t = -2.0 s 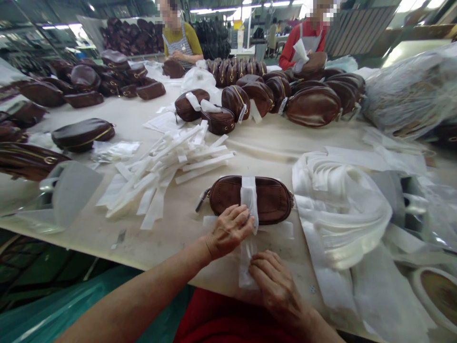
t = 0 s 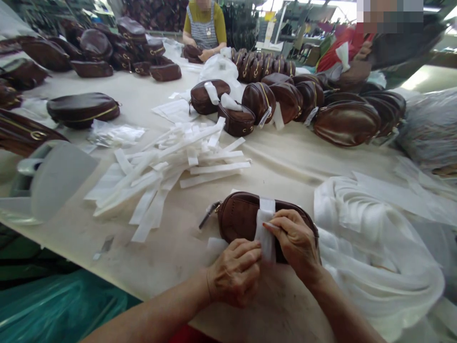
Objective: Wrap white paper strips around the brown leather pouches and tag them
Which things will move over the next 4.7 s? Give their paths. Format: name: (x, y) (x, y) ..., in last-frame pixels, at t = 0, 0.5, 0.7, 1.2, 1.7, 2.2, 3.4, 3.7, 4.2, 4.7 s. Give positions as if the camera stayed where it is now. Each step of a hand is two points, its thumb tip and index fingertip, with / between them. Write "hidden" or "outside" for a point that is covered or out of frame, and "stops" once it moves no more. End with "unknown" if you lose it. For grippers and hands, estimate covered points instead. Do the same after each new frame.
wide white paper strip: (266, 229) (267, 216) (268, 217) (268, 218) (272, 228) (275, 228) (266, 226) (266, 228) (266, 225) (268, 224)
left hand: (256, 277)/(263, 272) (269, 249)/(272, 241) (269, 252)/(272, 244) (271, 250)/(271, 243) (271, 249)/(277, 243) (272, 254)/(275, 244) (270, 250)/(272, 242) (268, 250)/(271, 244) (269, 250)/(271, 244) (267, 258)/(266, 256)
right hand: (268, 222)/(268, 230) (269, 221)/(269, 229) (269, 218)/(272, 226) (273, 212)/(276, 223) outside outside (284, 225)/(287, 238) (270, 208)/(268, 215) (268, 194)/(267, 194) (280, 261)/(255, 250)

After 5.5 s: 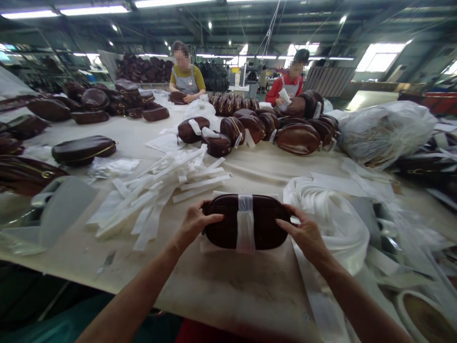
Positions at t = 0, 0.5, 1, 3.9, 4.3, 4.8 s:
brown card tag with string: hidden hidden hidden (448, 281) (274, 246) (259, 248)
right hand: (277, 218)/(279, 207) (279, 225)/(285, 206) (278, 229)/(287, 209) outside/(437, 274) (287, 266)/(286, 265) (276, 263)/(272, 266)

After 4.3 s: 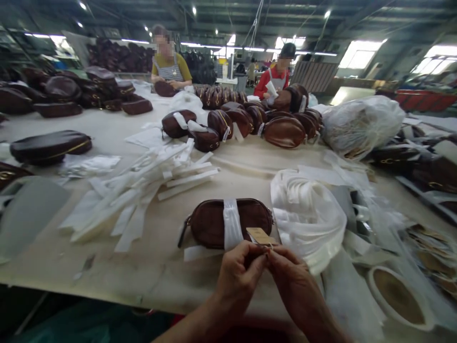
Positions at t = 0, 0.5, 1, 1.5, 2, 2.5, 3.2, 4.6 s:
wide white paper strip: (232, 224) (232, 224) (232, 224) (232, 224) (233, 209) (241, 231) (242, 228) (234, 228)
brown card tag with string: (259, 236) (245, 239) (245, 240) hidden hidden hidden hidden hidden
left hand: (270, 257)/(267, 261) (248, 252)/(243, 259) (217, 288)/(220, 286) (192, 275)/(195, 274) (186, 231)/(192, 229) (189, 221)/(192, 212) (189, 225)/(192, 221) (169, 219)/(169, 219)
right hand: (271, 254)/(270, 253) (261, 252)/(258, 255) (240, 259)/(236, 257) (198, 269)/(194, 264) (192, 229)/(194, 231) (191, 203)/(194, 207) (193, 205)/(196, 210) (187, 212)/(185, 218)

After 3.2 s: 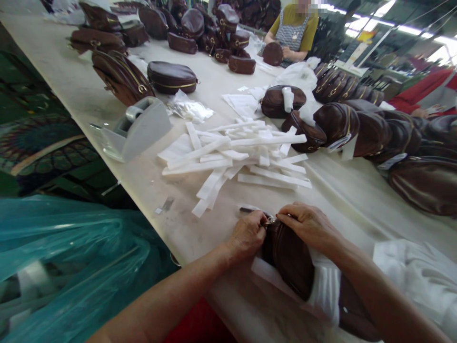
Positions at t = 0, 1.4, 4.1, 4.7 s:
brown leather pouch: (318, 276) (319, 276) (310, 268) (314, 267)
wide white paper strip: (325, 284) (325, 285) (330, 291) (332, 291)
left hand: (260, 229)/(267, 228) (255, 217)/(249, 214) unknown
right hand: (280, 215)/(277, 221) (271, 219)/(261, 221) (289, 216)/(282, 215) (265, 215)/(262, 216)

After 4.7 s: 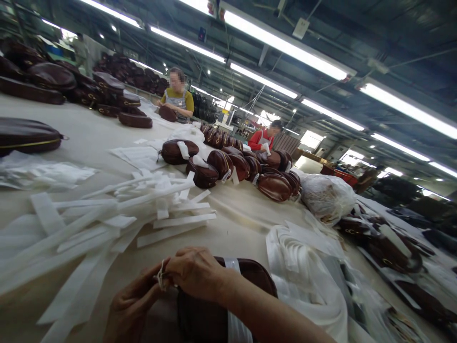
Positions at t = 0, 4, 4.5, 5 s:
brown leather pouch: (202, 174) (205, 171) (202, 174) (236, 190)
left hand: (171, 278)/(166, 262) (220, 181)/(219, 175) (216, 175)/(212, 173) (232, 169)/(220, 172)

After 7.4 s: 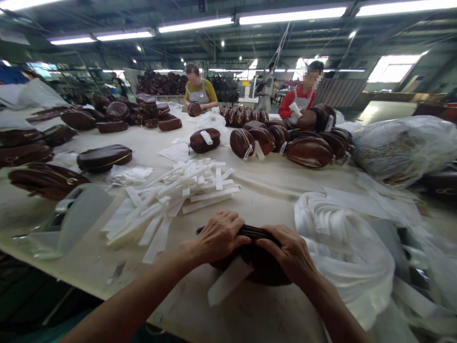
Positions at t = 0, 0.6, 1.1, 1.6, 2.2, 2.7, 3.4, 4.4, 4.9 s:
brown leather pouch: (251, 254) (252, 255) (250, 244) (250, 249) (251, 258) (251, 258) (248, 250) stops
narrow white paper strip: hidden hidden hidden (238, 188) (259, 236) (256, 236) (254, 230) stops
wide white paper strip: hidden hidden hidden hidden hidden hidden hidden (353, 224) (370, 212)
left hand: (245, 238)/(240, 231) (252, 242)/(249, 236) (254, 249)/(248, 238) (251, 243)/(250, 232) (253, 250)/(252, 232) (253, 247)/(253, 237) (252, 238)/(254, 221) (248, 239)/(249, 224) (251, 240)/(251, 226)
right hand: (258, 237)/(257, 235) (253, 221)/(255, 233) (239, 203)/(232, 200) (258, 202)/(260, 204) (284, 245)/(276, 243) (284, 245)/(276, 246) (274, 247)/(275, 247) (357, 217)/(354, 209) (380, 208)/(368, 191)

